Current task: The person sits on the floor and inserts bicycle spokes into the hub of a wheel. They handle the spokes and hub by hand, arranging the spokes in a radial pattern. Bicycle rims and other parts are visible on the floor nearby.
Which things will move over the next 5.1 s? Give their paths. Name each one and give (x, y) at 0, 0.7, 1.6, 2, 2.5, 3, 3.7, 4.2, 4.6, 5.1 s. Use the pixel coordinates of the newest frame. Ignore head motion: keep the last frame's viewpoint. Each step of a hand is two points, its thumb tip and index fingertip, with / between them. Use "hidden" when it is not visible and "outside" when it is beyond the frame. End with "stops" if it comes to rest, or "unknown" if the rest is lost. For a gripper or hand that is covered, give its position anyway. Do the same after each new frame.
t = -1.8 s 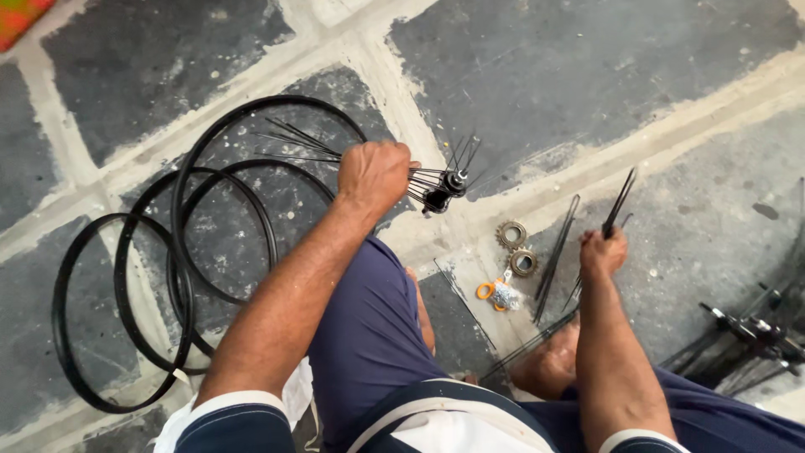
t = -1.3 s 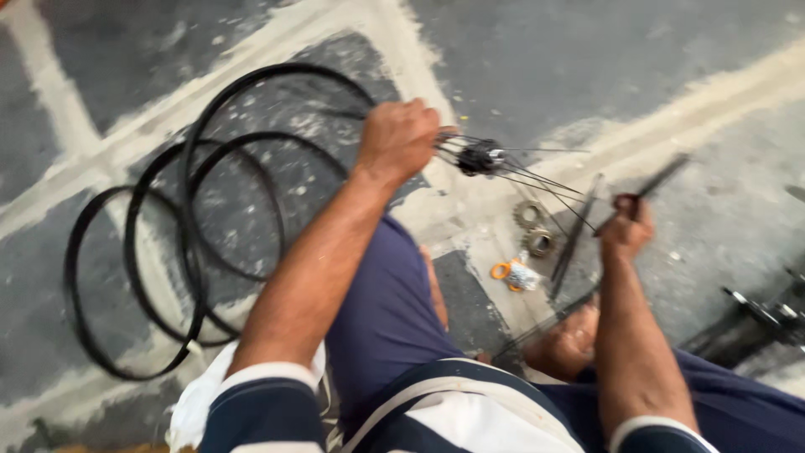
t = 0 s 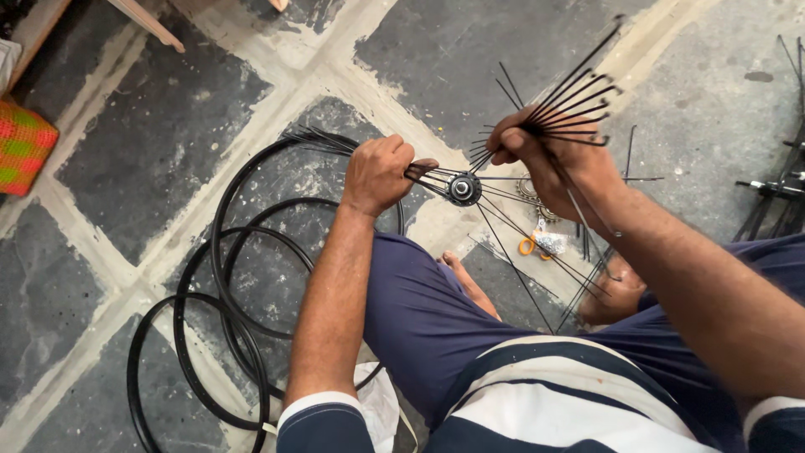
black bicycle hub with spokes: (463, 189) (459, 185) (457, 180) (459, 180) (458, 166) (460, 158) (460, 154) stops
bunch of black spokes: (543, 120) (533, 128) (528, 112) (497, 117) (585, 93) (498, 129) (517, 100) (546, 85) (558, 88) (477, 105)
left hand: (438, 161)/(402, 166) (433, 159)/(397, 166) (430, 155)/(398, 164) (431, 154)/(399, 164) (427, 144)/(395, 159) (427, 137)/(399, 152) (427, 136)/(400, 147) stops
right hand: (505, 134)/(497, 142) (490, 142)/(490, 145) (498, 117)/(495, 133) (471, 134)/(475, 139) (538, 94)/(527, 112) (489, 127)/(493, 131) (487, 100)/(497, 109) (522, 83)/(521, 105) (529, 87)/(526, 108) (460, 95)/(485, 99)

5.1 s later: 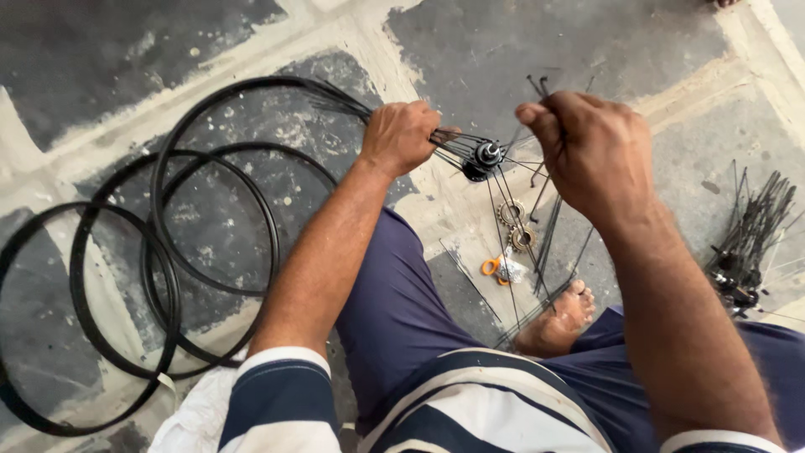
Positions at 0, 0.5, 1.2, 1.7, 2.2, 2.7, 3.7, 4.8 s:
black bicycle hub with spokes: (484, 159) (484, 157) (486, 153) (487, 150) (486, 148) (485, 144) (483, 142) (683, 90)
bunch of black spokes: (548, 116) (630, 130) (545, 115) (591, 138) (559, 137) (659, 154) (556, 152) (759, 145)
left hand: (461, 130)/(425, 131) (461, 128)/(425, 131) (464, 127)/(426, 132) (463, 124)/(426, 130) (460, 123)/(423, 133) (459, 119)/(425, 126) (457, 117)/(423, 124) (745, 26)/outside
right hand: (543, 100)/(552, 114) (597, 115)/(577, 129) (528, 111)/(538, 121) (562, 121)/(548, 126) (528, 131)/(529, 134) (631, 157)/(605, 155) (528, 152)/(544, 143) (782, 80)/(764, 21)

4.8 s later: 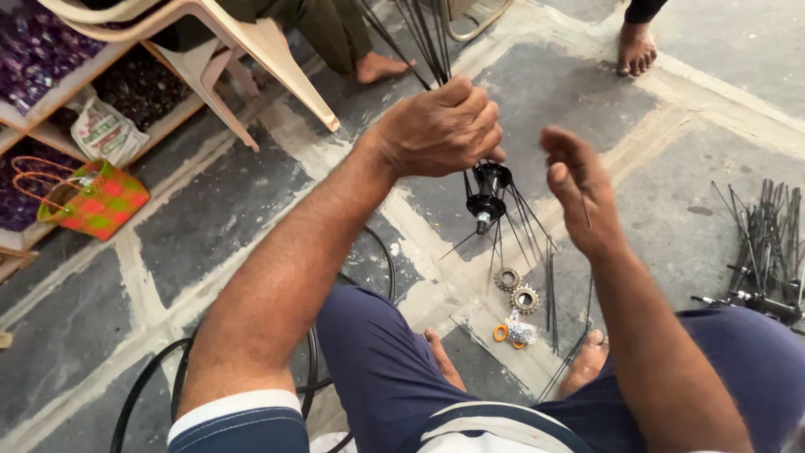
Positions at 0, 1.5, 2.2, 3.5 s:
black bicycle hub with spokes: (488, 191) (484, 264) (436, 261) (422, 276)
bunch of black spokes: (585, 208) (530, 174) (581, 270) hidden
left hand: (501, 151)/(468, 127) (510, 283)/(498, 257) (414, 221)/(424, 231) (406, 232)/(416, 245)
right hand: (555, 168)/(549, 136) (524, 214)/(549, 219) (543, 252)/(532, 250) (463, 234)/(467, 216)

